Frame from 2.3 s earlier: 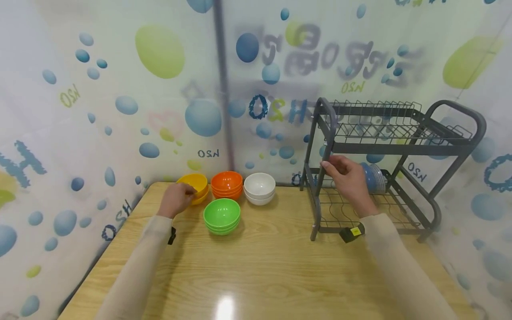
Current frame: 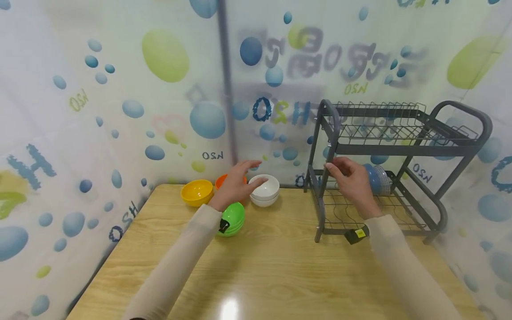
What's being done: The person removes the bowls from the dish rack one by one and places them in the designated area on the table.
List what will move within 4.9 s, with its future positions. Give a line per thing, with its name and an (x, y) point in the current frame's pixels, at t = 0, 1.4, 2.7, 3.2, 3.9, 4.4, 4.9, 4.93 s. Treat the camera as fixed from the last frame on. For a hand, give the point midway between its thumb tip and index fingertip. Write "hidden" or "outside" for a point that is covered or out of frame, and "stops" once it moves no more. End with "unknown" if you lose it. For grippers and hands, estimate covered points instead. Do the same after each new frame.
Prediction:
plain blue bowl: (373, 178) (373, 178) (365, 178) (366, 178) (359, 173) stops
left hand: (259, 171) (330, 156) (329, 160) stops
right hand: (323, 164) (362, 167) (375, 178) (378, 176) (371, 173) (365, 175) (367, 180) (367, 180)

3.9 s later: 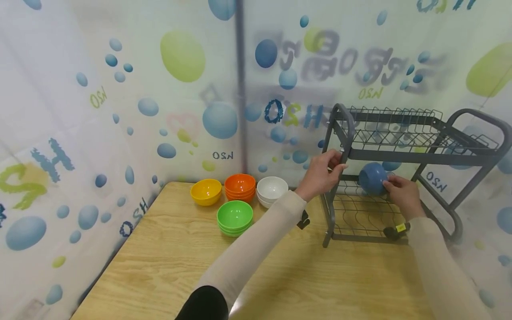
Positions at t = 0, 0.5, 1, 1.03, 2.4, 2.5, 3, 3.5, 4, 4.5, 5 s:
plain blue bowl: (373, 179) (370, 177) (370, 179) (370, 179) (335, 197) (329, 199) (309, 198) (298, 195) (288, 197) (281, 208) (277, 219)
left hand: (342, 165) (342, 164) (341, 165) (341, 166) (312, 197) (311, 201) (298, 216) (290, 212) (281, 215) (275, 226) (271, 237)
right hand: (383, 179) (378, 181) (380, 185) (380, 186) (345, 212) (338, 213) (317, 212) (315, 197) (343, 169) (338, 164) (338, 166)

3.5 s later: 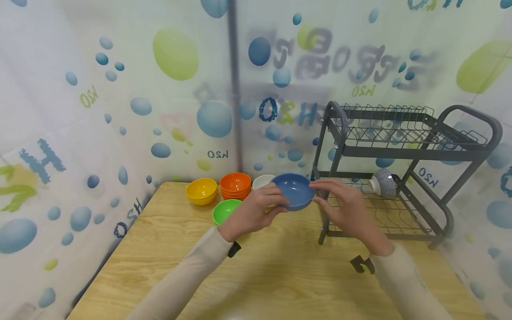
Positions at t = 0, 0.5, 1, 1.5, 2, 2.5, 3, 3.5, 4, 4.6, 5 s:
plain blue bowl: (291, 192) (282, 195) (276, 206) (272, 218) (270, 222) (270, 223) (259, 215) stops
left hand: (285, 210) (276, 213) (270, 224) (267, 235) (265, 239) (266, 239) (281, 222) (303, 198) (325, 171) (336, 158) (336, 160)
right hand: (310, 194) (337, 167) (332, 161) (332, 163) (332, 163) (332, 163) (332, 164) (333, 164) (345, 165) (378, 166) (390, 176)

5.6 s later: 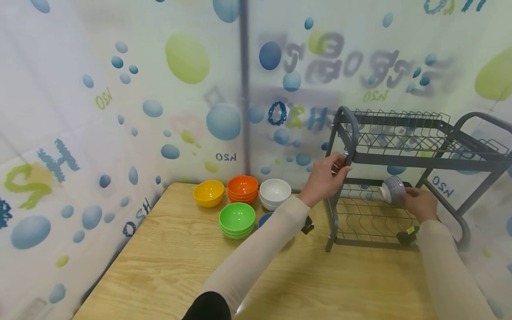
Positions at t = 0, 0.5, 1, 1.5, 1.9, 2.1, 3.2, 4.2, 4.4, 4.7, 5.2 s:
blue and white patterned bowl: (394, 190) (395, 190) (393, 191) (382, 188) (376, 187) (375, 188) (361, 202) (301, 212) (294, 206) (278, 193) (236, 179)
left hand: (346, 167) (346, 167) (346, 167) (346, 166) (345, 167) (338, 167) (308, 199) (289, 236) (284, 231) (270, 217) (232, 197)
right hand: (402, 192) (405, 193) (405, 190) (392, 188) (387, 188) (387, 189) (380, 211) (320, 223) (309, 219) (320, 202) (345, 177)

